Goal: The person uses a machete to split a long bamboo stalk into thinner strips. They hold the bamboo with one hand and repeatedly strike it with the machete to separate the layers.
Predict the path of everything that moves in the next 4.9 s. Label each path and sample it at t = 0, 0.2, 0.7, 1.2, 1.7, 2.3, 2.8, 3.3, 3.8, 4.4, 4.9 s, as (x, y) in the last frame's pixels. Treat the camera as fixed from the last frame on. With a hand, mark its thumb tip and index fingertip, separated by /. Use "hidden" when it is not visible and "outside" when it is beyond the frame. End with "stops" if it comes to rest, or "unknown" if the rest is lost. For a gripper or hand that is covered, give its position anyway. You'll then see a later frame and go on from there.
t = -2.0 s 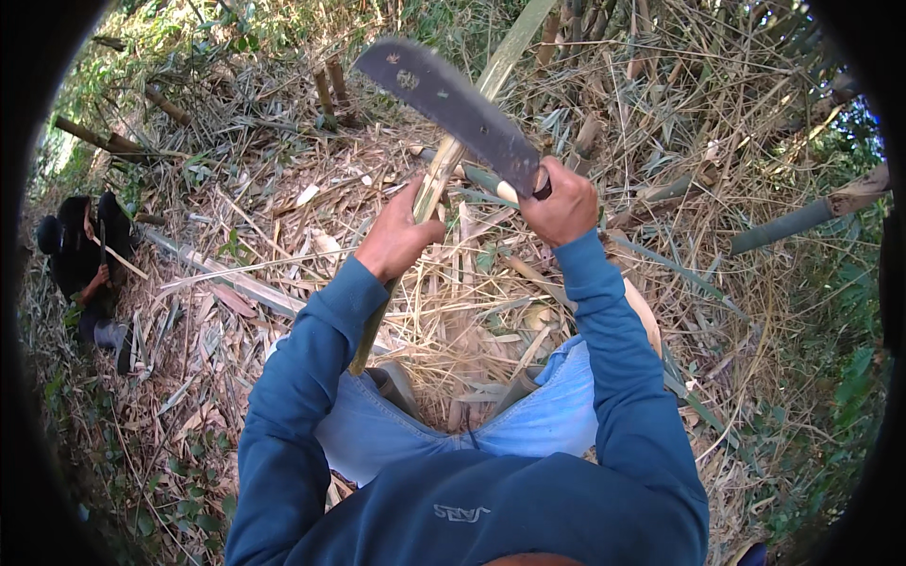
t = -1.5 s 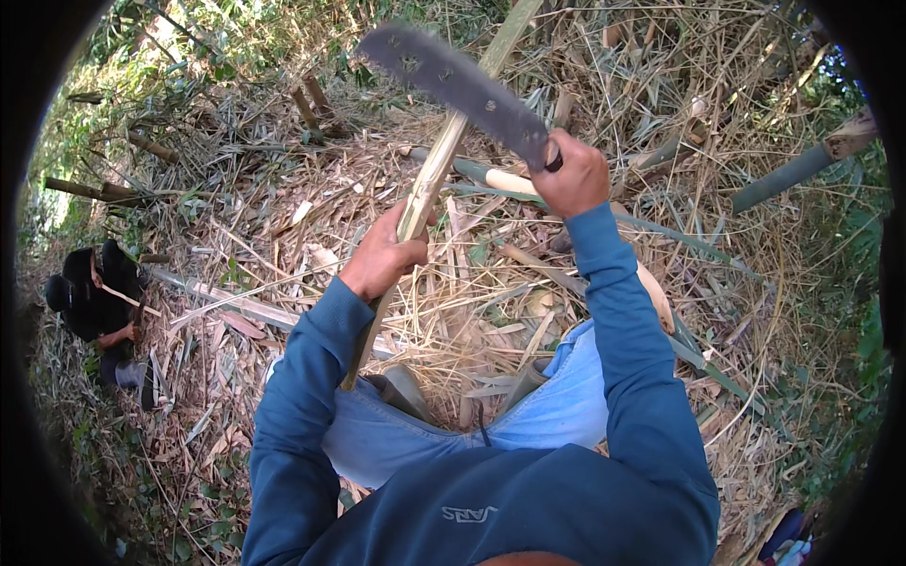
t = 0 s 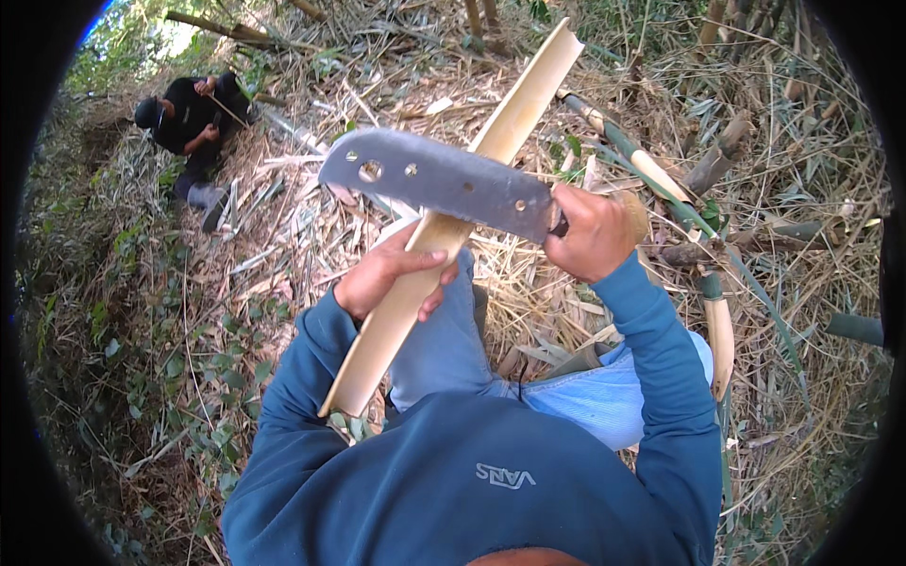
machete with perforated blade and wooden handle: (474, 191) (448, 222) (469, 137) (461, 182) (496, 100) (493, 129) (465, 192) (479, 227) (475, 243) (481, 199) (493, 202)
split bamboo piece: (442, 235) (420, 254) (403, 254) (409, 249) (363, 231) (361, 234) (369, 231) (350, 234) (343, 232) (350, 240) (354, 238)
left hand: (444, 251)/(458, 232) (422, 284)/(437, 250) (381, 327)/(406, 262) (375, 332)/(406, 266) (337, 300)/(389, 259) (337, 297)/(393, 256) (347, 293)/(392, 255) (344, 287)/(367, 243) (332, 297)/(362, 243) (327, 299)/(365, 250) (327, 303)/(368, 258)
right hand: (547, 224)/(559, 208) (530, 244)/(536, 226) (535, 211)/(540, 207) (542, 184)/(557, 181) (547, 176)/(563, 172) (553, 192)/(563, 181) (549, 222)/(548, 201) (559, 256)/(557, 235) (554, 244)/(552, 227) (563, 225)/(563, 212) (573, 209)/(574, 195)

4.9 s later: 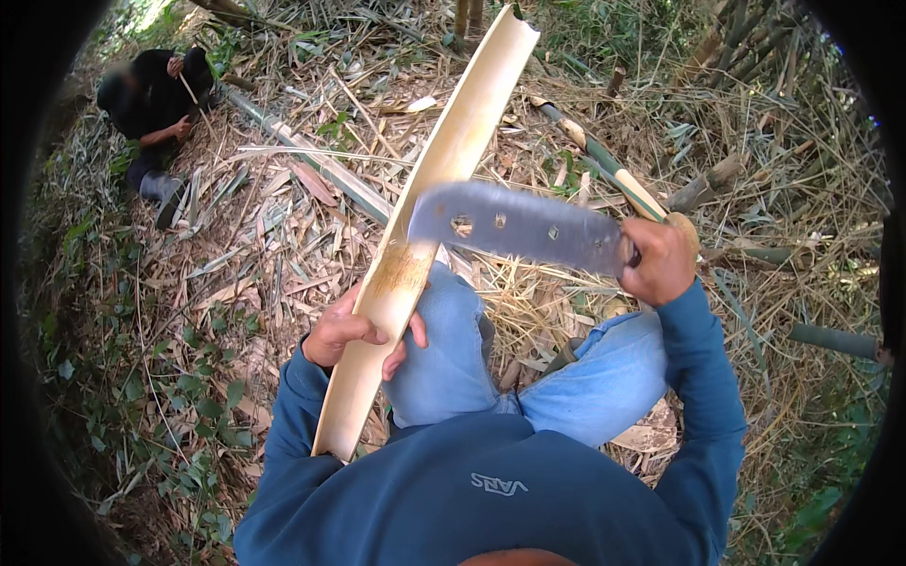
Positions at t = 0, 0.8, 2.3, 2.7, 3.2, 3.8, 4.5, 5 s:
machete with perforated blade and wooden handle: (546, 229) (575, 188) (621, 206) (630, 212) (624, 214) (629, 218) (638, 224) (641, 230)
split bamboo piece: (403, 259) (416, 256) (460, 242) (455, 234) (451, 235) (446, 238) (452, 239) (449, 251)
left hand: (376, 338)/(415, 282) (375, 354)/(422, 301) (464, 304)/(462, 250) (457, 298)/(453, 245) (455, 297)/(451, 246) (452, 292)/(453, 252) (460, 282)/(464, 241) (459, 288)/(462, 250)
right hand: (626, 246)/(629, 234) (652, 218)/(656, 208) (614, 206)/(613, 220) (619, 218)/(618, 230) (613, 219)/(612, 230) (626, 213)/(628, 223) (633, 210)/(634, 220) (638, 218)/(639, 227)

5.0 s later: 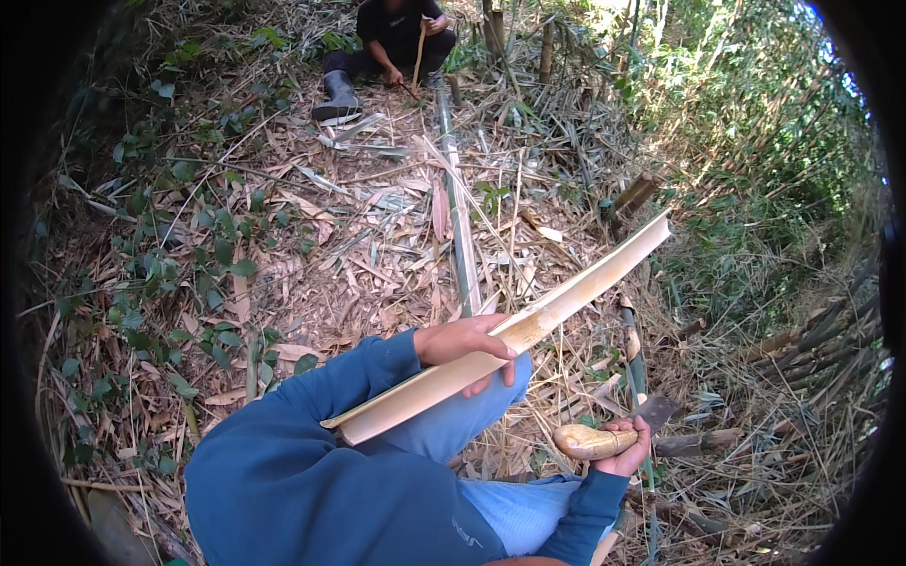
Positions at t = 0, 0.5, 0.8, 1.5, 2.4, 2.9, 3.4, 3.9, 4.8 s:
machete with perforated blade and wooden handle: (634, 426) (631, 421) (653, 407) (561, 373) (552, 339) (564, 351) stops
split bamboo piece: (524, 330) (527, 325) (519, 334) (519, 340) stops
left hand: (514, 354)/(527, 338) (512, 352)/(525, 337) (515, 355)/(526, 341) (520, 363)/(529, 352) (494, 377)/(526, 356) (502, 375)/(531, 351) stops
right hand: (639, 416)/(635, 423) (636, 413)/(632, 421) (627, 414)/(627, 416) (563, 413)/(576, 413) (595, 396)/(604, 398) (584, 394)/(595, 397) (584, 399)/(595, 403) (579, 397)/(593, 399) (577, 397)/(590, 396)

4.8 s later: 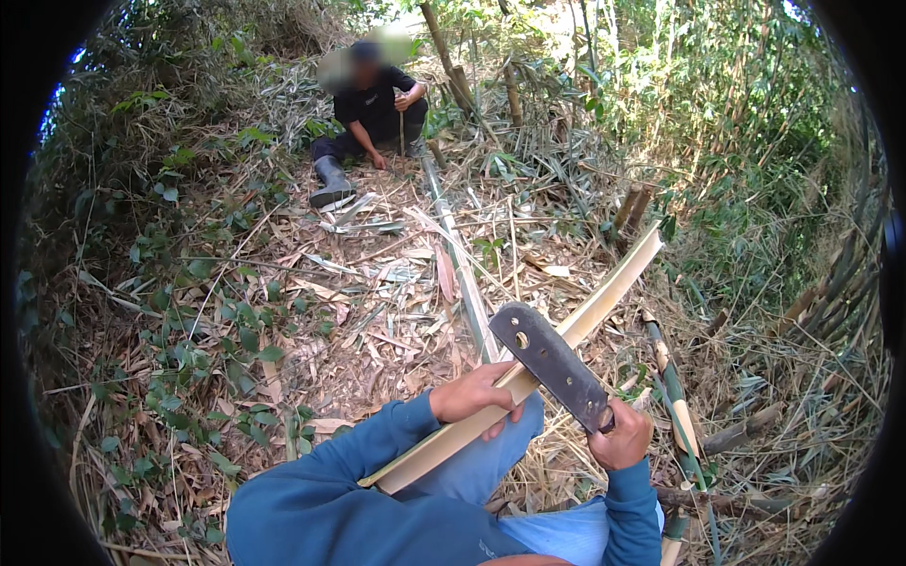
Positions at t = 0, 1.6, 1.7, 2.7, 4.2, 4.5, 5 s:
machete with perforated blade and wooden handle: (566, 379) (564, 379) (562, 375) (561, 387) (580, 383) (601, 373) (612, 367)
split bamboo piece: (524, 378) (516, 380) (516, 379) (529, 392) (553, 404) (561, 398) (566, 394)
left hand: (510, 406)/(535, 376) (505, 408)/(532, 378) (506, 407)/(533, 377) (534, 408)/(543, 403) (543, 422)/(566, 393) (537, 425)/(565, 396) (523, 433)/(560, 396)
right hand: (593, 418)/(605, 415) (590, 422)/(598, 415) (590, 421)/(599, 414) (590, 428)/(602, 427) (619, 407)/(640, 419) (631, 404)/(653, 418) (652, 395)/(670, 407)

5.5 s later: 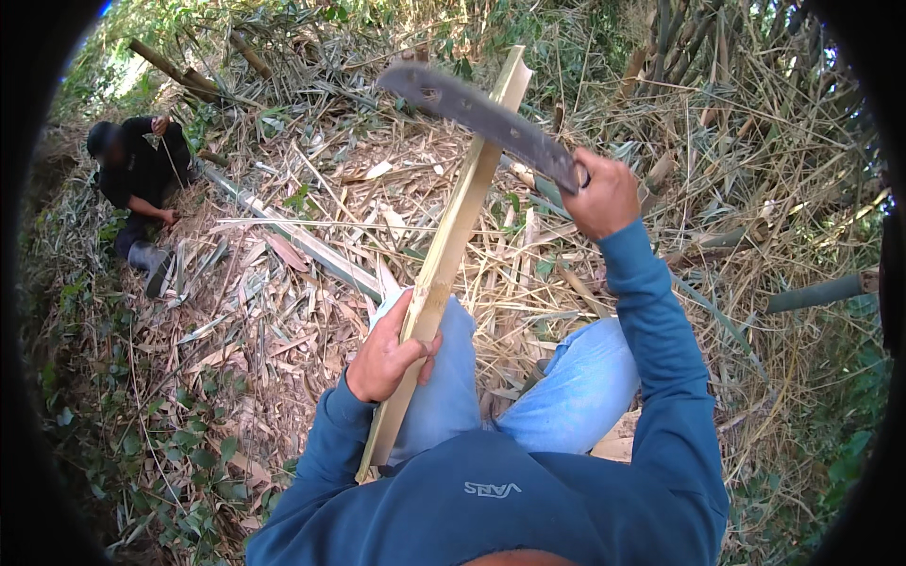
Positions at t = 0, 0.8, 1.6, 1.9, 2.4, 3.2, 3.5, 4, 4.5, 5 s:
machete with perforated blade and wooden handle: (503, 127) (478, 206) (506, 145) (525, 112) (561, 96) (554, 143) (539, 173) (456, 295) (487, 178) (487, 192)
split bamboo piece: (439, 276) (432, 277) (436, 274) (436, 271) (431, 270) (453, 266) (438, 290) (422, 286) (430, 283) (430, 281)
left hand: (422, 351)/(435, 289) (425, 341)/(425, 279) (417, 353)/(423, 280) (415, 356)/(423, 283) (415, 352)/(418, 280) (447, 337)/(433, 269) (440, 341)/(426, 271) (428, 343)/(432, 310) (428, 345)/(423, 285) (418, 355)/(419, 280)
right hand: (552, 170)/(570, 172) (546, 216)/(566, 218) (554, 182)/(576, 186) (569, 157)/(586, 159) (588, 151)/(600, 160) (582, 186)/(599, 193) (577, 176)/(592, 176) (514, 284)/(534, 266) (535, 222)/(558, 225) (546, 199)/(566, 194)

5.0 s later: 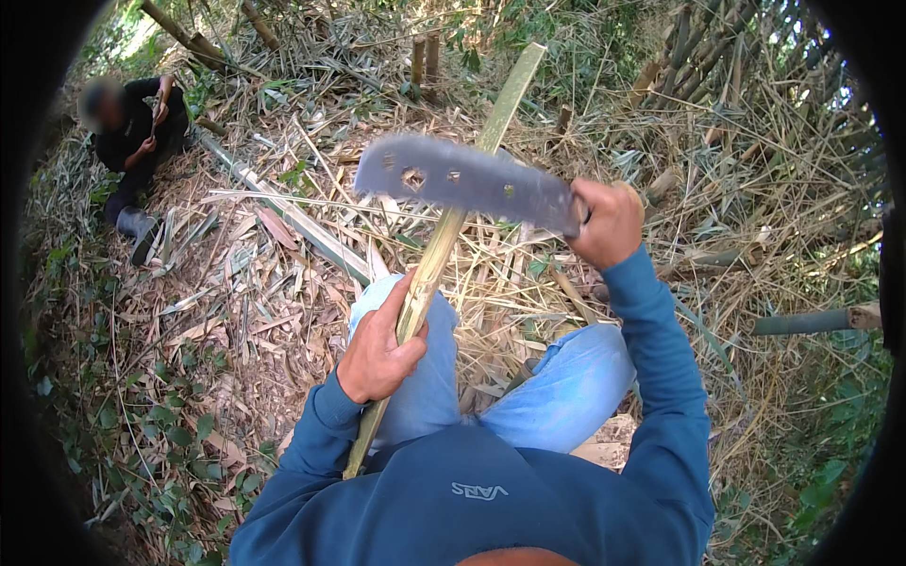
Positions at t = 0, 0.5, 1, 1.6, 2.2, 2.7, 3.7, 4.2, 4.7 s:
machete with perforated blade and wooden handle: (495, 187) (634, 71) (435, 244) (429, 262) (432, 233) (455, 157) (558, 113) (441, 233) (428, 267)
split bamboo piece: (429, 272) (441, 289) (378, 288) (385, 291) (383, 287) (392, 272) (387, 268) (377, 276) (379, 297)
left hand: (411, 347)/(417, 269) (424, 347)/(425, 268) (395, 337)/(389, 295) (388, 356)/(368, 296) (380, 361)/(380, 304) (385, 364)/(384, 306) (388, 353)/(386, 294) (387, 353)/(389, 297) (393, 351)/(394, 309)
right hand: (555, 200)/(574, 198) (632, 118)/(637, 121) (498, 255)/(519, 245) (483, 245)/(520, 242) (494, 220)/(523, 213) (510, 187)/(537, 186) (564, 160)/(571, 163) (490, 249)/(513, 242) (485, 268)/(506, 256)

